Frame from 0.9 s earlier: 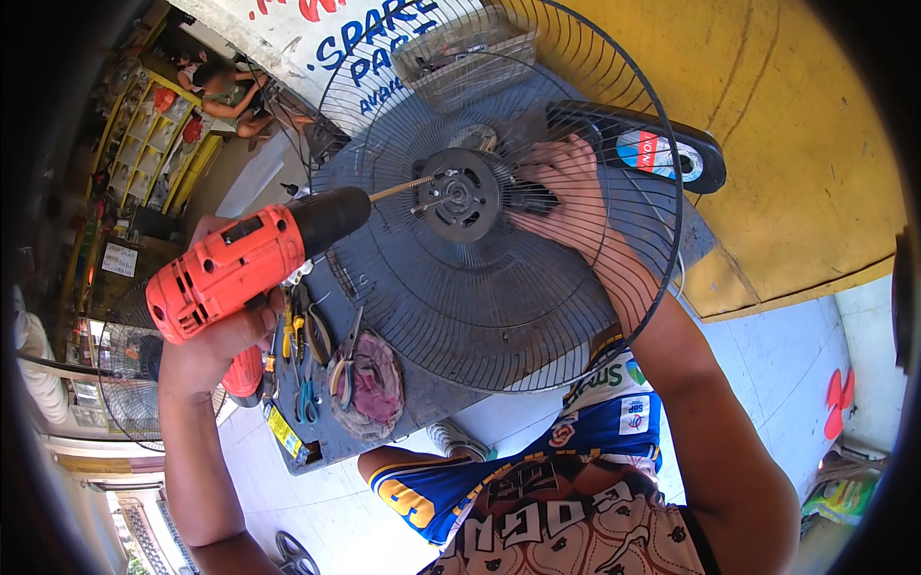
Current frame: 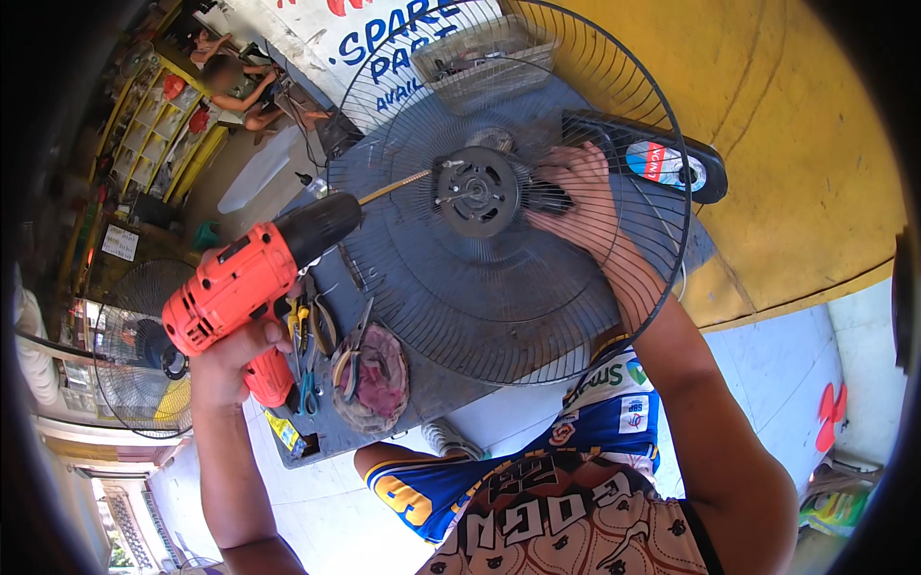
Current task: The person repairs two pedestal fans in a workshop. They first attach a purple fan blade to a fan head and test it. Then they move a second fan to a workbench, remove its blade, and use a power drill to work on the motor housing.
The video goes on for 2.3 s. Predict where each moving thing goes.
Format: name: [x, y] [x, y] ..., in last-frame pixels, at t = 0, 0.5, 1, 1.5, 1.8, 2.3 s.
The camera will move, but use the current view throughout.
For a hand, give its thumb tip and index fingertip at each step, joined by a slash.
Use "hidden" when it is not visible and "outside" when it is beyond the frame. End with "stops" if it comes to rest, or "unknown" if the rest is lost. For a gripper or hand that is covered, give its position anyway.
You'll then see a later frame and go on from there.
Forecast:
orange-red cordless power drill: [250, 276] [267, 434] [329, 482] [320, 416] [316, 397] [289, 413]
left hand: [270, 336]/[265, 262] [298, 474]/[294, 419] [360, 514]/[338, 463] [334, 427]/[315, 398] [328, 409]/[314, 377] [403, 434]/[389, 420]
right hand: [529, 211]/[536, 174] [768, 199]/[795, 183] [459, 369]/[451, 350] [482, 204]/[488, 203] [493, 209]/[489, 201] [492, 210]/[489, 197]

